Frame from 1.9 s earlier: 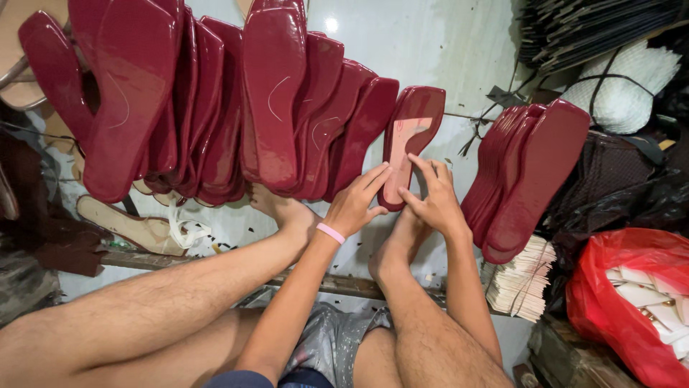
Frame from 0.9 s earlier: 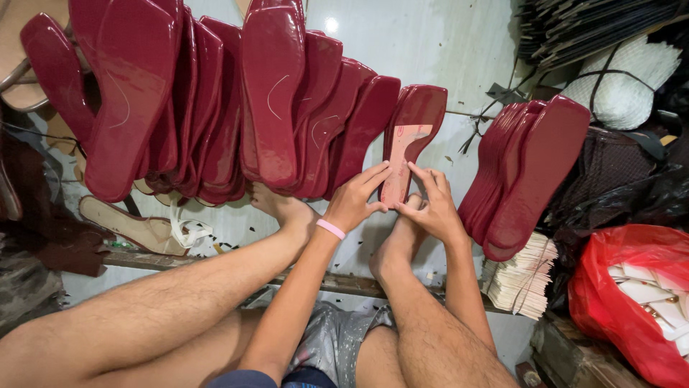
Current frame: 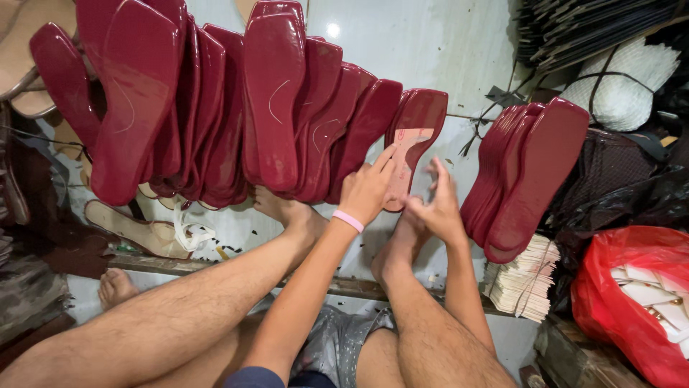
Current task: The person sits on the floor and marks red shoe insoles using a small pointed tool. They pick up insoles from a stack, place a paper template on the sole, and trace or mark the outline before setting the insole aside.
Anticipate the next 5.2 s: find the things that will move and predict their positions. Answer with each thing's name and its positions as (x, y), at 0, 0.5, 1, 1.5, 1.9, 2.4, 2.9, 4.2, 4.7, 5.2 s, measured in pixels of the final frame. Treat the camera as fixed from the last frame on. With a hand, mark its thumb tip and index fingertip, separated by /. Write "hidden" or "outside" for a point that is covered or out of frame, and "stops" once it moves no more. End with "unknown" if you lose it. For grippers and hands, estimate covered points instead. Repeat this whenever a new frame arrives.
pink paper template: (402, 165) (404, 159) (405, 161) (402, 157) (274, 129) (402, 158) (400, 166) (399, 164) (401, 156) (402, 158)
small pointed marking tool: hidden (441, 148) (440, 168) (439, 187) (443, 193) hidden hidden hidden (443, 155) (443, 165)
red insole: (413, 145) (413, 145) (413, 145) (414, 145) (320, 87) (261, 104) stops
left hand: (392, 198)/(392, 161) (392, 194)/(406, 139) (391, 193)/(408, 140) (408, 181)/(387, 149) (297, 156)/(262, 134) (414, 184)/(386, 146) (380, 214)/(385, 170) (385, 200)/(389, 170) (389, 181)/(400, 149) (390, 175)/(409, 137)
right hand: (405, 196)/(433, 160) (449, 160)/(444, 149) (422, 173)/(416, 161) (459, 198)/(451, 188) (468, 197)/(459, 188) (433, 183)/(433, 175) (398, 199)/(412, 163) (402, 191)/(418, 162) (448, 161)/(443, 149) (418, 176)/(411, 166)

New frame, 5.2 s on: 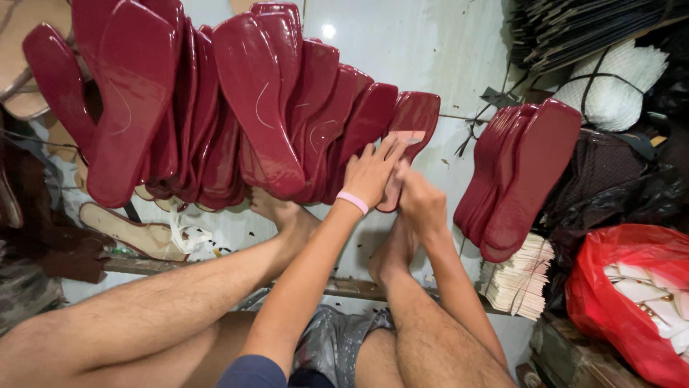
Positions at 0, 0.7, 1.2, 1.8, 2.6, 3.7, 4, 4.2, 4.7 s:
pink paper template: (396, 160) (389, 155) (306, 111) (390, 170) (390, 168) (391, 168) (391, 169) (394, 159) (395, 163)
small pointed marking tool: (436, 166) (437, 181) (444, 173) hidden hidden hidden hidden hidden (430, 157)
red insole: (407, 148) (416, 140) (242, 87) stops
left hand: (385, 176)/(403, 138) (374, 182)/(370, 159) (309, 155)/(298, 146) (375, 214)/(379, 171) (375, 212)/(380, 175) (377, 205)/(382, 176) (375, 196)/(383, 172) (378, 187)/(390, 156) (385, 174)/(403, 144)
right hand: (412, 177)/(404, 167) (461, 189)/(450, 181) (462, 186)/(450, 182) (396, 199)/(402, 171) (393, 201)/(402, 170) (395, 202)/(402, 171) (394, 201)/(403, 171) (420, 180)/(427, 165) (441, 161)/(436, 154)

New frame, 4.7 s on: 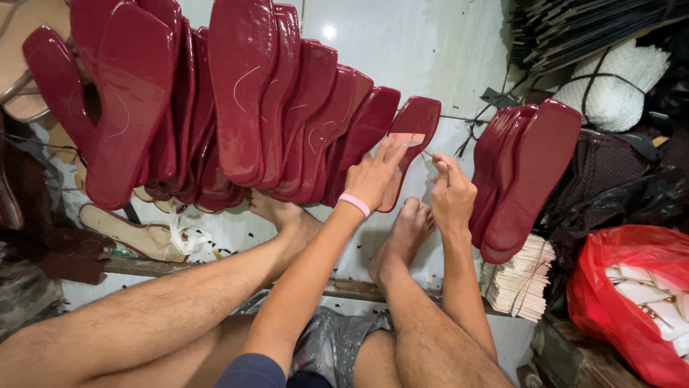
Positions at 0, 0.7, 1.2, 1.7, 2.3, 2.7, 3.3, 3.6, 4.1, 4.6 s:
pink paper template: (395, 162) (395, 158) (390, 156) (240, 100) (293, 196) (351, 217) (408, 196) (371, 154) (378, 172) (378, 172)
small pointed marking tool: (431, 156) (426, 175) (412, 183) (399, 190) hidden hidden hidden hidden hidden hidden
red insole: (405, 152) (405, 152) (385, 152) (205, 87) (221, 90) hidden hidden hidden hidden hidden
red insole: (364, 138) (364, 138) (364, 138) (364, 138) (372, 139) (300, 85) (264, 85) stops
stack of red insoles: (522, 179) (522, 179) (522, 179) (522, 179) (522, 179) (522, 179) (509, 185) (513, 174) (515, 167) (503, 159)
left hand: (385, 173)/(403, 143) (388, 181)/(401, 142) (383, 184)/(375, 157) (251, 134)/(200, 105) (299, 229)/(261, 201) (358, 245)/(340, 216) (414, 219)/(408, 192) (386, 181)/(365, 154) (512, 164)/(487, 137) (498, 162)/(477, 122)
right hand: (441, 160)/(436, 152) (439, 190)/(433, 179) (417, 208)/(418, 207) (394, 195)/(401, 184) (368, 159)/(367, 155) (342, 146)/(342, 119) (530, 212)/(523, 207) (513, 193)/(505, 186) (508, 188)/(524, 161) (504, 182)/(516, 166)

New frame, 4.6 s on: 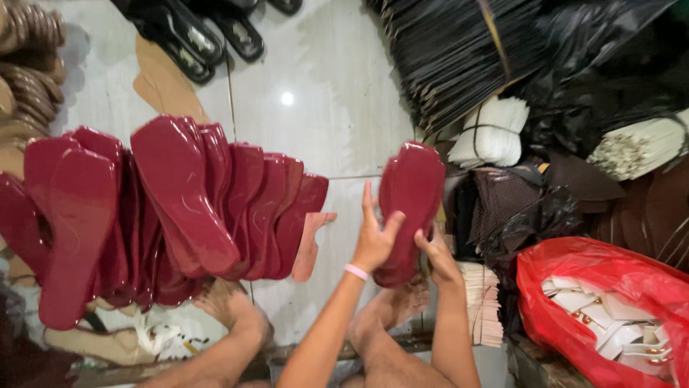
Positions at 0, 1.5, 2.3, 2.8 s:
stack of red insoles: (410, 212) (408, 209) (399, 191) (426, 212)
left hand: (398, 219)/(374, 188) (393, 229)/(358, 192) (380, 225)/(357, 191) (412, 229)/(382, 195)
right hand: (415, 232)/(428, 213) (395, 227)/(410, 215) (406, 222)/(437, 205) (477, 246)/(476, 212)

